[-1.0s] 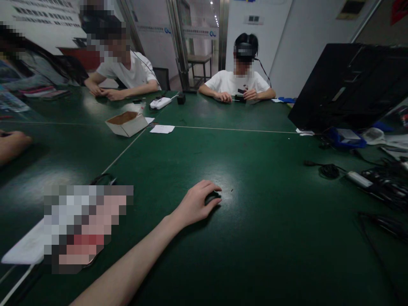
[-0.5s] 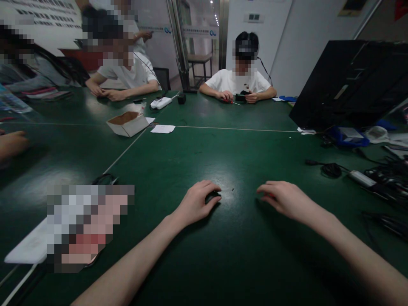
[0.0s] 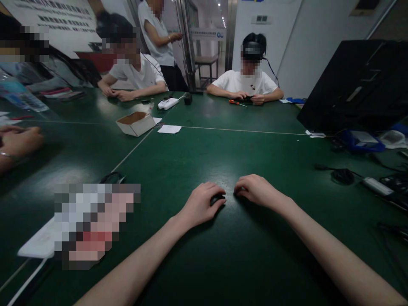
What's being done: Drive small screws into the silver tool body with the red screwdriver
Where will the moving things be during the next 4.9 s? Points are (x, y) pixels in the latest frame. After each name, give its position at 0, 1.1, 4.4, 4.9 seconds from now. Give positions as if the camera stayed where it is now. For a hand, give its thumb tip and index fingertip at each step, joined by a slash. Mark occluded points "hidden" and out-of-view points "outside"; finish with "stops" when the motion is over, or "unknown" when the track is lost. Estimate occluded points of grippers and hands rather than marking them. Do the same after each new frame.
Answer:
silver and black corded tool: (400, 235) (400, 235) (400, 235) (358, 224)
left hand: (224, 201)/(225, 198) (228, 193)/(225, 200) (225, 190)/(226, 195) (225, 190)/(227, 195)
right hand: (235, 196)/(233, 189) (226, 194)/(226, 194) unknown

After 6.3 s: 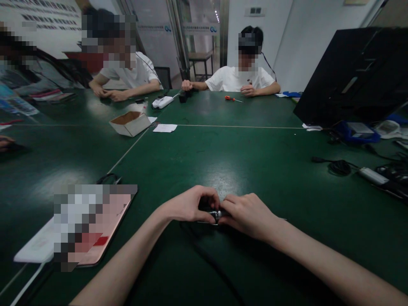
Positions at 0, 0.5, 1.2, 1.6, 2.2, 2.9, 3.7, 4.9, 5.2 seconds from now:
red screwdriver: (288, 197) (241, 184) (237, 176) (230, 178) (229, 182) (230, 181) (229, 185) (225, 193) (225, 193)
right hand: (220, 221)/(223, 211) (226, 193)/(228, 188) (225, 188)/(232, 168) (220, 189)/(223, 176) (219, 195)/(220, 182) (220, 195)/(221, 182) (218, 199)/(219, 185) (215, 207)/(215, 196) (215, 208)/(214, 196)

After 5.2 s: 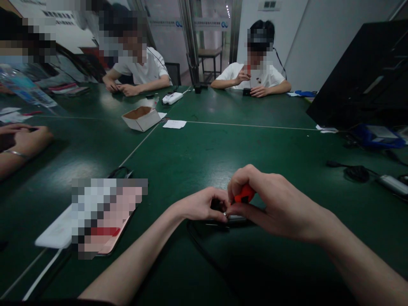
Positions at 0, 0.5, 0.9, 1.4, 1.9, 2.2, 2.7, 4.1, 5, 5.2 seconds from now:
silver and black corded tool: (232, 218) (232, 218) (233, 214) (226, 216) (227, 215) (229, 215) (239, 206) (242, 200) stops
red screwdriver: (243, 194) (242, 197) (237, 203) (231, 213) (230, 209) (234, 205) (246, 189) (249, 181) stops
left hand: (228, 224)/(227, 215) (228, 224)/(226, 218) (226, 221)/(226, 218) (228, 219)/(228, 216) (227, 222)/(233, 213) (226, 223)/(230, 212) (233, 211)/(237, 211) (240, 204)/(241, 204) stops
right hand: (231, 208)/(232, 196) (230, 213)/(232, 199) (233, 223)/(228, 205) (230, 217)/(227, 213) (232, 218)/(225, 211) (242, 214)/(230, 210) (243, 196)/(240, 188) (244, 186)/(247, 182) (251, 190)/(244, 182) (247, 186)/(245, 179)

